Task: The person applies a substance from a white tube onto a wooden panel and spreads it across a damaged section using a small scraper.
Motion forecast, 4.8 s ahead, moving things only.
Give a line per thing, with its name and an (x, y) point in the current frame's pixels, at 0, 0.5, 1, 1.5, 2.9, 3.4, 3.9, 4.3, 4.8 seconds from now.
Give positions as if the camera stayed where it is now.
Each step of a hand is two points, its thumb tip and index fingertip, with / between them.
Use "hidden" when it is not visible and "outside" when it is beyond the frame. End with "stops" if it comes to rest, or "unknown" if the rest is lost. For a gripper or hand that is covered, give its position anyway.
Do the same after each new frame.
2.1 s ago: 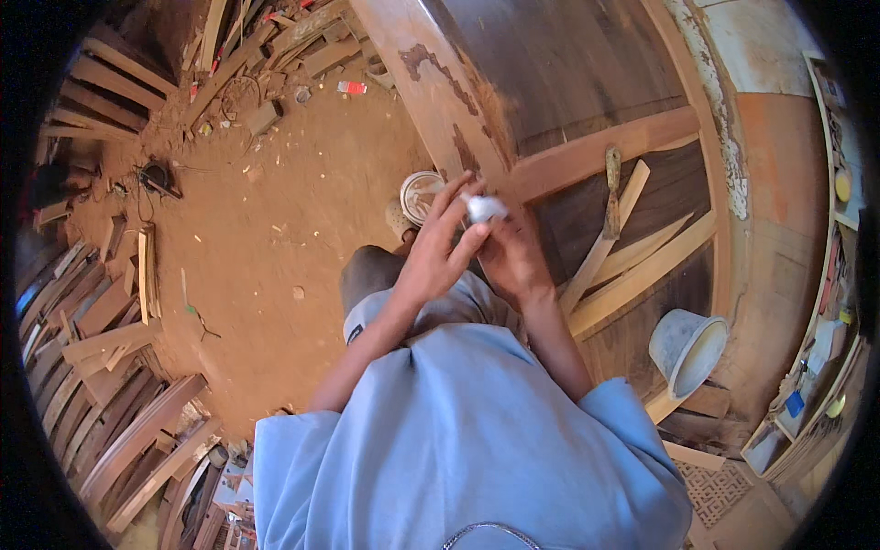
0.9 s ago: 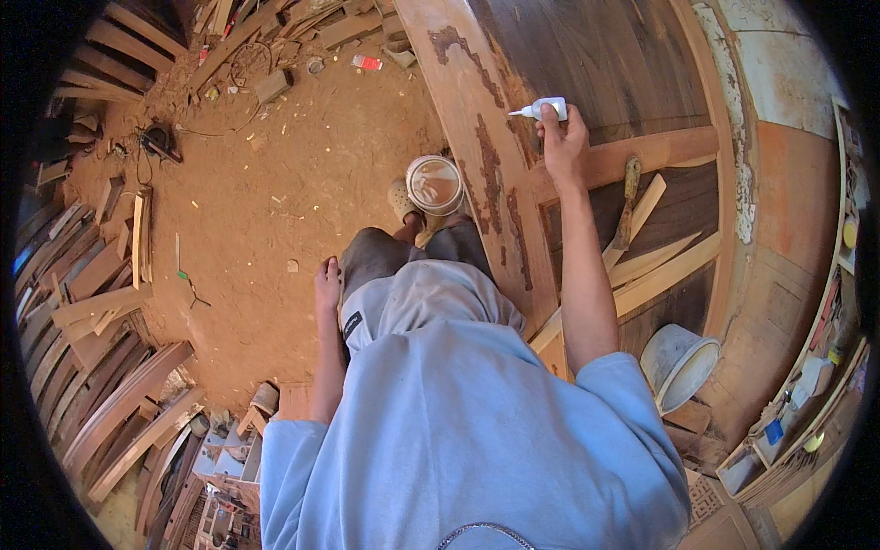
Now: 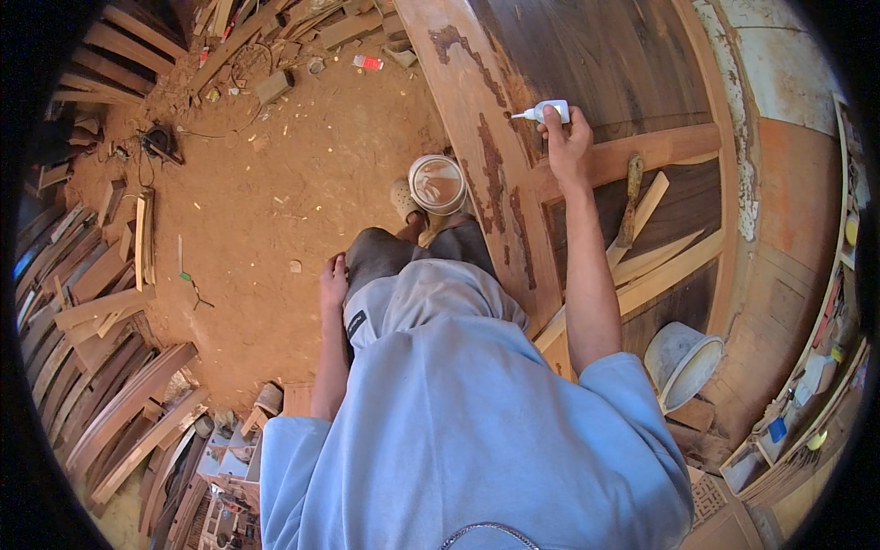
small white glue bottle: (549, 111) (562, 122) (558, 141) (556, 140) (559, 149) (558, 148) (562, 155) (560, 157) (563, 164)
right hand: (546, 106)/(547, 116) (563, 117)/(559, 123) (560, 139)/(557, 145) (557, 137)/(554, 144) (560, 145)/(555, 154) (558, 145)/(555, 155) (563, 151)/(558, 157) (561, 154)/(557, 158) (565, 161)/(559, 165)

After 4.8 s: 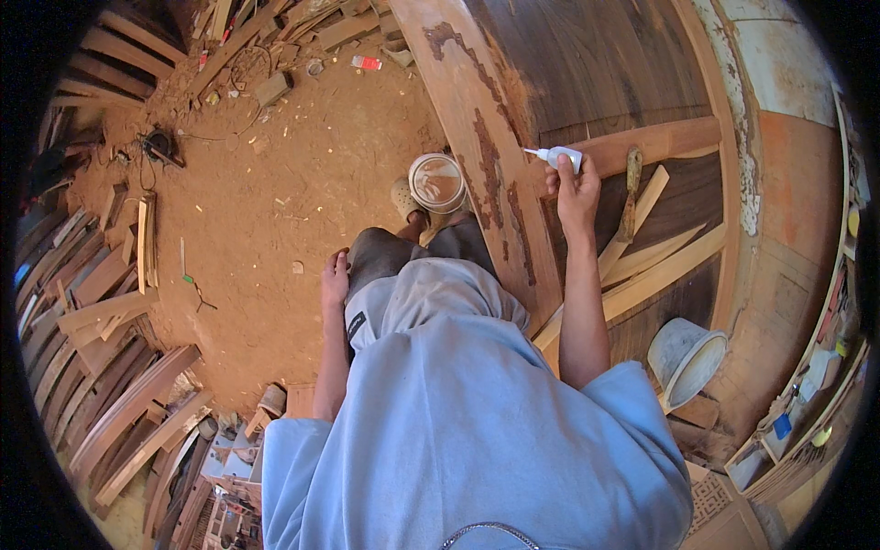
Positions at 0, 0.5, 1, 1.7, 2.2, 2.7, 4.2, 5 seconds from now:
small white glue bottle: (561, 158) (560, 158) (562, 165) (563, 166) (562, 170) (563, 171) (579, 188) (575, 189)
right hand: (562, 155)/(557, 159) (560, 155)/(556, 160) (565, 162)/(559, 167) (563, 164)/(559, 169) (563, 168)/(561, 175) (564, 168)/(562, 176) (585, 185)/(574, 187) (579, 184)/(570, 188)

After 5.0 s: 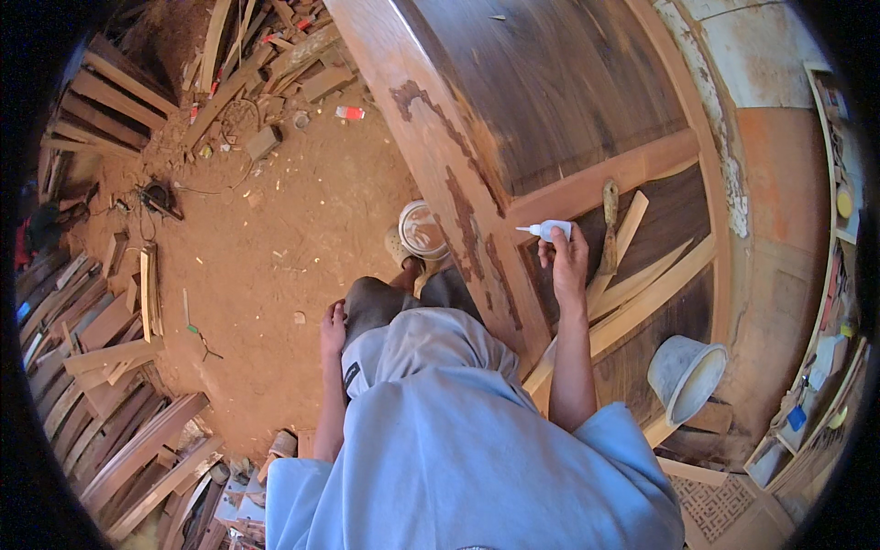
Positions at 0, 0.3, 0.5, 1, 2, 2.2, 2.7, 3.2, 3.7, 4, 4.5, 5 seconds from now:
small white glue bottle: (553, 231) (548, 232) (547, 233) (549, 236) (551, 243) (550, 244) (552, 248) (552, 249) (554, 250) (554, 227) (549, 227) (544, 225)
right hand: (555, 227)/(548, 230) (550, 229)/(546, 233) (548, 230)/(545, 234) (550, 232)/(546, 237) (552, 238)/(549, 246) (552, 239)/(550, 248) (553, 242)/(552, 250) (553, 243)/(553, 252) (557, 242)/(554, 252) (559, 223)/(551, 228) (551, 222)/(546, 228) (545, 221)/(541, 228)

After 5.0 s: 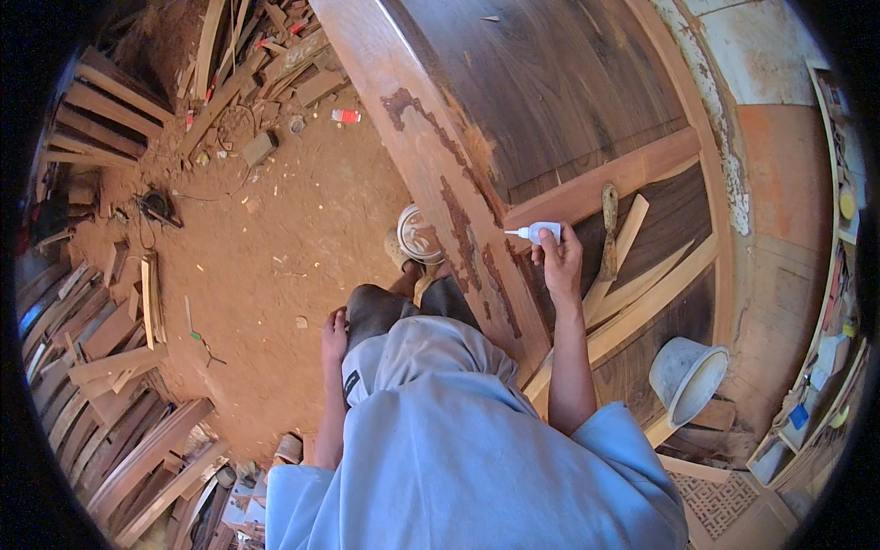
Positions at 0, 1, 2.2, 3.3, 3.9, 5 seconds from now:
small white glue bottle: (542, 232) (542, 236) (619, 344) (436, 405) (470, 320) (338, 222)
left hand: (339, 311)/(344, 308) (338, 312)/(343, 308) (363, 355)/(364, 349) (247, 293)/(251, 296) (258, 216)/(261, 215) outside
right hand: (543, 229)/(539, 235) (543, 232)/(541, 237) (627, 351)/(617, 337) (438, 420)/(440, 401) (467, 336)/(470, 312) (329, 232)/(350, 222)

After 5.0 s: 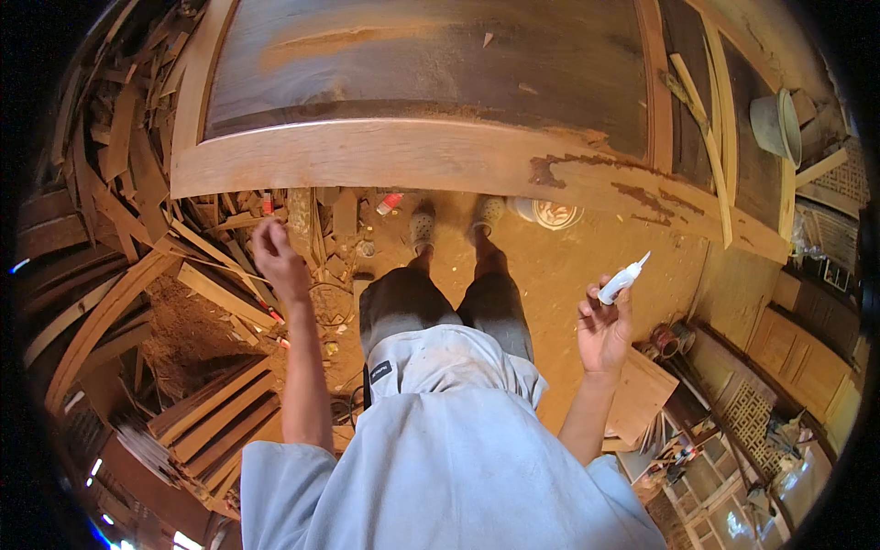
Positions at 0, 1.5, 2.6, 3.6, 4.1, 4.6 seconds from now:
small white glue bottle: (620, 282) (504, 221) (508, 222) (511, 223) stops
left hand: (277, 223)/(281, 218) (278, 128)/(266, 129) stops
right hand: (629, 292)/(620, 273) (500, 220)/(496, 234) (504, 219)/(500, 234) (508, 219)/(503, 236) stops

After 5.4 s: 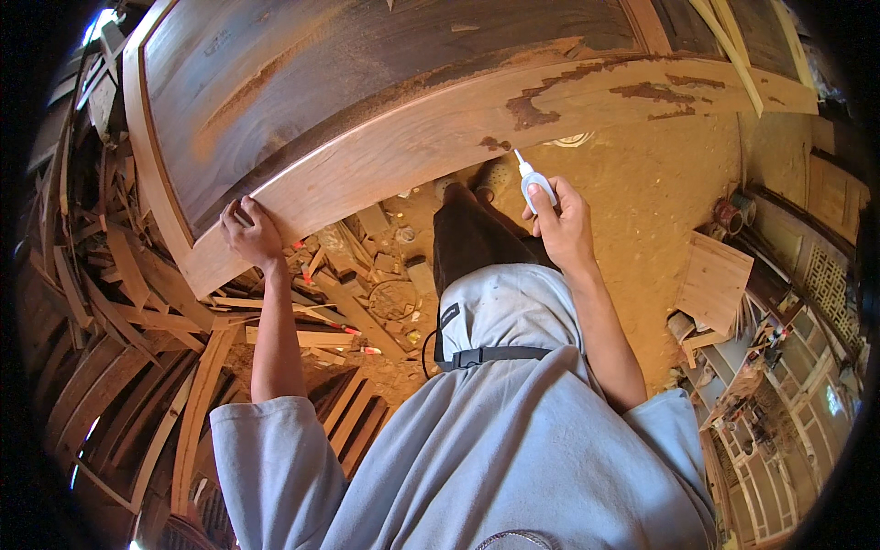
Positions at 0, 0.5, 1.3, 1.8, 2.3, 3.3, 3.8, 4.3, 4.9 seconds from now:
small white glue bottle: (535, 187) (529, 188) (522, 191) (525, 188) (543, 185) (546, 183) (553, 183) (556, 180) (571, 177)
right hand: (532, 185)/(533, 202) (527, 187)/(531, 204) (520, 192)/(523, 207) (522, 189)/(526, 205) (539, 183)/(541, 199) (543, 181)/(545, 200) (548, 181)/(550, 199) (553, 179)/(554, 197) (568, 174)/(564, 192)

